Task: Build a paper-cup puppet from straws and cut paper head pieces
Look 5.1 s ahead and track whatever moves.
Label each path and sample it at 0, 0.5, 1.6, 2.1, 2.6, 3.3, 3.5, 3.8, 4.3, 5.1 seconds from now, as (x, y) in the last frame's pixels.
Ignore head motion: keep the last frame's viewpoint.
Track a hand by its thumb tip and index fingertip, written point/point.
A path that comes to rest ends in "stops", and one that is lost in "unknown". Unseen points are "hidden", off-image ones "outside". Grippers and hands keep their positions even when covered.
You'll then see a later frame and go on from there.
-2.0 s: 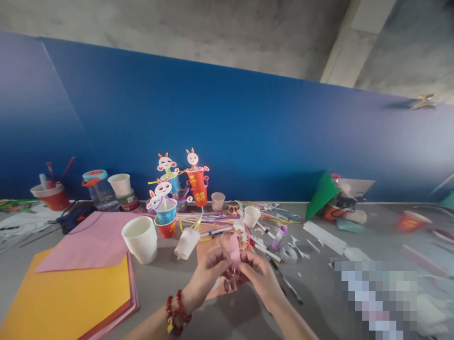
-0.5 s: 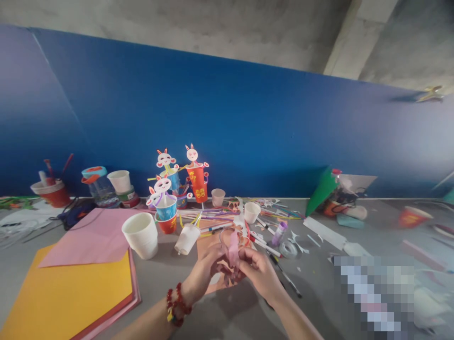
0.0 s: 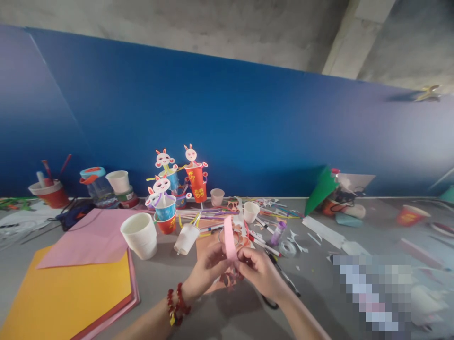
pink paper strip: (230, 240) (230, 244) (219, 239) (218, 239) (216, 237) (215, 236) (216, 237) (217, 236) (218, 236) (220, 239)
black-handled scissors: (268, 300) (268, 300) (256, 289) (235, 282) (232, 279) (232, 276) (233, 277) (234, 276) (235, 275) (239, 277)
left hand: (235, 260)/(232, 261) (236, 258)/(235, 262) (223, 241)/(226, 246) (223, 243)/(225, 248) (224, 243)/(224, 250) (225, 244)/(225, 249) (225, 244)/(224, 251) (225, 244)/(225, 252) (227, 244)/(224, 254) (227, 248)/(228, 253)
right hand: (235, 262)/(240, 270) (237, 257)/(240, 266) (257, 298)/(255, 305) (231, 290)/(235, 301) (227, 284)/(230, 295) (225, 281)/(231, 293) (226, 280)/(232, 293) (229, 281)/(234, 295) (229, 282)/(236, 294) (232, 286)/(244, 295)

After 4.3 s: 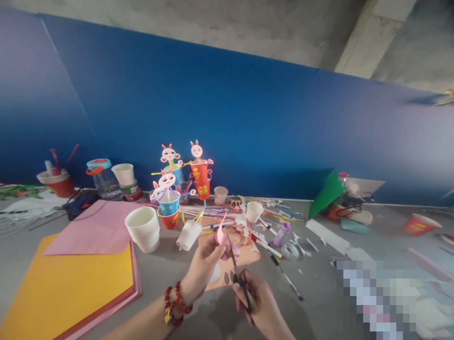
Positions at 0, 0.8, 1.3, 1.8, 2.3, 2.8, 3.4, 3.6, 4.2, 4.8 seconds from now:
pink paper strip: (221, 234) (224, 237) (225, 239) (227, 237) (226, 236) (226, 237) (227, 240) (224, 237) (232, 242) (238, 237)
black-handled scissors: (237, 274) (242, 276) (245, 279) (246, 279) (246, 278) (248, 280) (249, 281) (269, 279) (247, 251) (250, 247)
left hand: (230, 243)/(227, 252) (230, 247)/(232, 251) (231, 251)/(235, 252) (234, 255)/(237, 258) (236, 255)/(236, 259) (237, 255)/(237, 262) (235, 254)/(237, 257) (233, 249)/(233, 253) (233, 263)/(239, 265) (234, 250)/(232, 256)
right hand: (232, 280)/(237, 293) (234, 285)/(245, 295) (241, 287)/(251, 293) (246, 286)/(249, 295) (245, 287)/(251, 294) (241, 291)/(254, 296) (245, 294)/(256, 295) (274, 299)/(271, 295) (239, 266)/(240, 256) (234, 251)/(240, 246)

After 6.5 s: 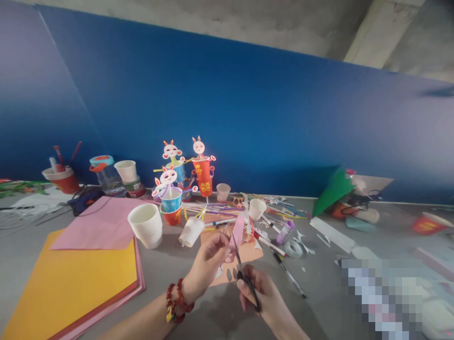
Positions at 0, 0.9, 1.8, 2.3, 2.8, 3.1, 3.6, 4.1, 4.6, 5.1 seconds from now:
pink paper strip: (238, 231) (239, 231) (245, 234) (241, 230) (226, 230) (238, 228) (244, 228) (253, 230) (239, 234) (238, 238)
black-handled scissors: (243, 273) (243, 272) (247, 273) (249, 274) (255, 270) (253, 248) (252, 247) (262, 247) (261, 246) (255, 247)
left hand: (234, 244)/(229, 252) (234, 244)/(229, 252) (234, 249)/(229, 253) (234, 248)/(230, 252) (227, 234)/(222, 241) (236, 247)/(232, 255) (238, 252)/(236, 258) (228, 252)/(232, 254) (244, 259)/(248, 251) (234, 247)/(232, 252)

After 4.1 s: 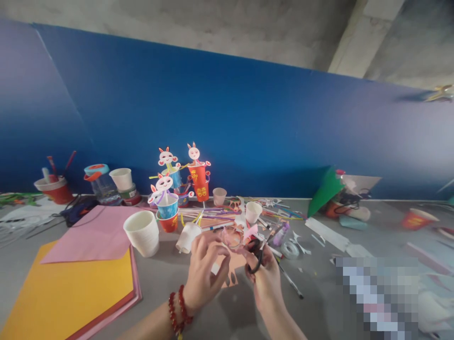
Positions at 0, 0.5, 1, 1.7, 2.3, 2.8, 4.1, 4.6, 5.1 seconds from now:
pink paper strip: (249, 233) (235, 237) (235, 241) (232, 235) (234, 236) (235, 237) (235, 237) (240, 247) (243, 243)
black-handled scissors: (258, 249) (258, 248) (252, 250) (251, 287) (249, 282) (249, 281) (250, 280) (256, 282) (257, 279)
left hand: (225, 256)/(230, 258) (242, 262)/(245, 254) (231, 250)/(229, 255) (229, 246)/(227, 253) (233, 251)/(228, 255) (232, 251)/(227, 255) (233, 250)/(228, 255) (235, 255)/(228, 257) (235, 255)/(227, 258)
right hand: (242, 248)/(250, 250) (242, 247)/(248, 247) (235, 251)/(240, 247) (244, 294)/(257, 304) (242, 288)/(255, 298) (241, 287)/(254, 297) (242, 288)/(256, 295) (246, 293)/(265, 292) (247, 290)/(266, 289)

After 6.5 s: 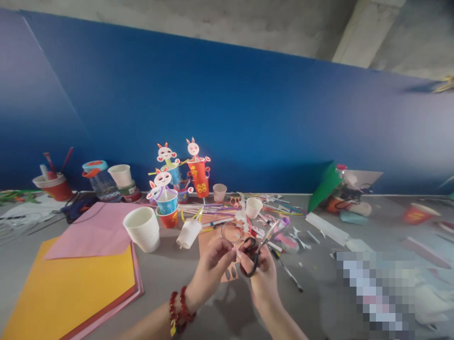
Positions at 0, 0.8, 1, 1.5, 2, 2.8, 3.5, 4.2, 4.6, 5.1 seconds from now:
black-handled scissors: (256, 250) (252, 247) (250, 256) (240, 271) (239, 270) (240, 270) (249, 260) (257, 252) (248, 245) (255, 249)
right hand: (238, 250)/(245, 249) (234, 250)/(243, 246) (238, 263)/(242, 266) (232, 279)/(240, 285) stops

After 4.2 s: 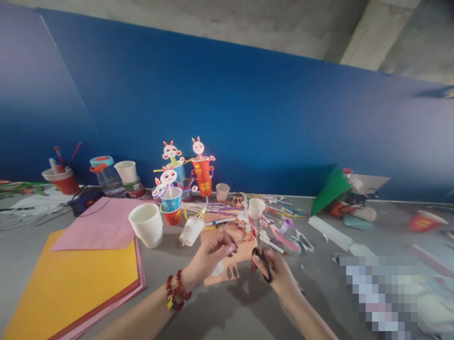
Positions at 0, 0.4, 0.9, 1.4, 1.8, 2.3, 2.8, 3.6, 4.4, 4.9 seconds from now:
black-handled scissors: (258, 251) (250, 244) (257, 248) (247, 271) (245, 272) (245, 272) (245, 272) (253, 273) stops
right hand: (247, 260)/(255, 267) (236, 256)/(241, 249) (240, 249)/(247, 247) (240, 277)/(244, 284) (239, 279)/(244, 286) (238, 279)/(244, 287) (239, 278)/(246, 287) (242, 284)/(261, 282) stops

